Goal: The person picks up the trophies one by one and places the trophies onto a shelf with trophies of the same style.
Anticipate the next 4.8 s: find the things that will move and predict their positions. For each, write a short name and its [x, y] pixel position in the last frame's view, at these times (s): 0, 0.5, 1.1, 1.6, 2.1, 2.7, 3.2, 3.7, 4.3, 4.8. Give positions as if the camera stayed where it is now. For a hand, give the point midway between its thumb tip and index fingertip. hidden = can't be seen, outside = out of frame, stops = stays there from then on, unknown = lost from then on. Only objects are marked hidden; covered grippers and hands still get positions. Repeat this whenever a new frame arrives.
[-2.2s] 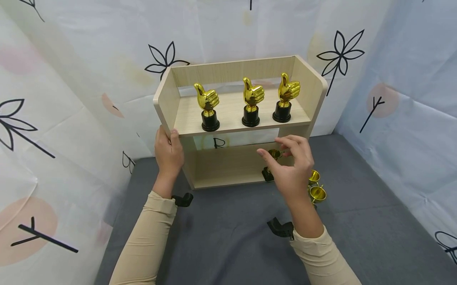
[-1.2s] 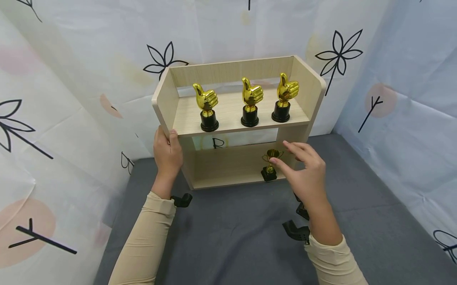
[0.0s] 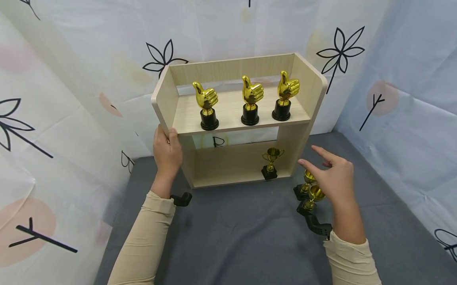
right hand: [306, 153] [309, 161] [311, 168] [309, 171] [308, 173] [309, 174] [309, 174] [309, 173] [304, 170] [299, 172]

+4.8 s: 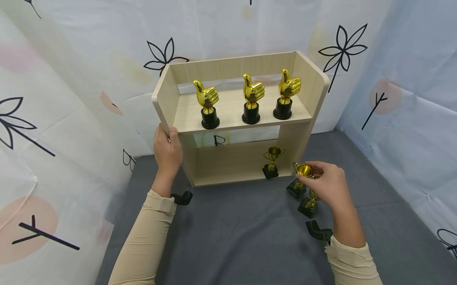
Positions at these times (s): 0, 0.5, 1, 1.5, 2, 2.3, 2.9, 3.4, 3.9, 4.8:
small gold cup trophy with black base: [300, 180] [292, 181] [283, 181] [275, 180] [267, 177] [263, 175] [256, 171] [254, 169] [251, 167] [252, 166]
right hand: [301, 171] [291, 171] [282, 171] [273, 170] [266, 170] [262, 168] [253, 165] [249, 164] [247, 161] [246, 159]

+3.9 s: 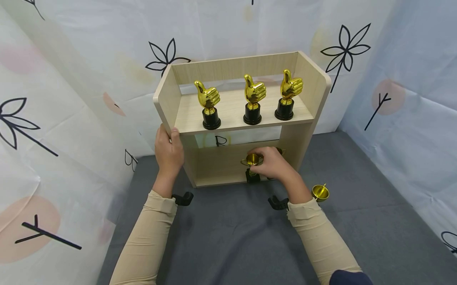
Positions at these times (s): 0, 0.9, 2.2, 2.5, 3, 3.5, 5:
right hand: [248, 162] [247, 159] [253, 156] [256, 154] [264, 152] [269, 154] [281, 160]

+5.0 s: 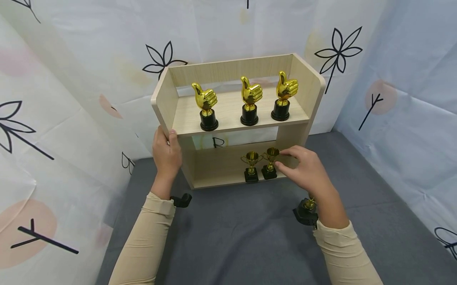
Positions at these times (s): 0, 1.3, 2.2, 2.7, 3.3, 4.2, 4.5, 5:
right hand: [278, 160] [294, 171] [307, 178] [314, 183] [317, 194] [314, 195] [313, 193] [308, 190]

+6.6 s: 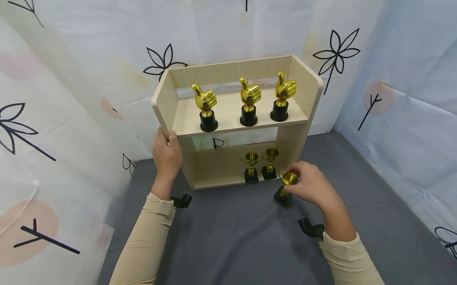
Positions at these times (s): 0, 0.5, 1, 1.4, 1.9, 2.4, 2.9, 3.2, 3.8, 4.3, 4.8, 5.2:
small gold cup trophy with black base: [286, 189] [282, 187] [276, 186] [270, 185] [264, 185] [255, 186] [244, 187] [239, 186] [231, 182] [229, 179] [227, 177] [225, 174]
right hand: [285, 181] [281, 180] [274, 178] [268, 179] [262, 181] [253, 181] [242, 182] [236, 182] [228, 177] [225, 175] [222, 172] [220, 169]

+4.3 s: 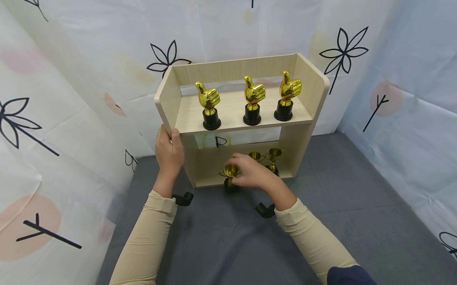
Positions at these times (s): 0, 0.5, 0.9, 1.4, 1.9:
right hand: [227, 174] [224, 171] [222, 168] [220, 165] [220, 164]

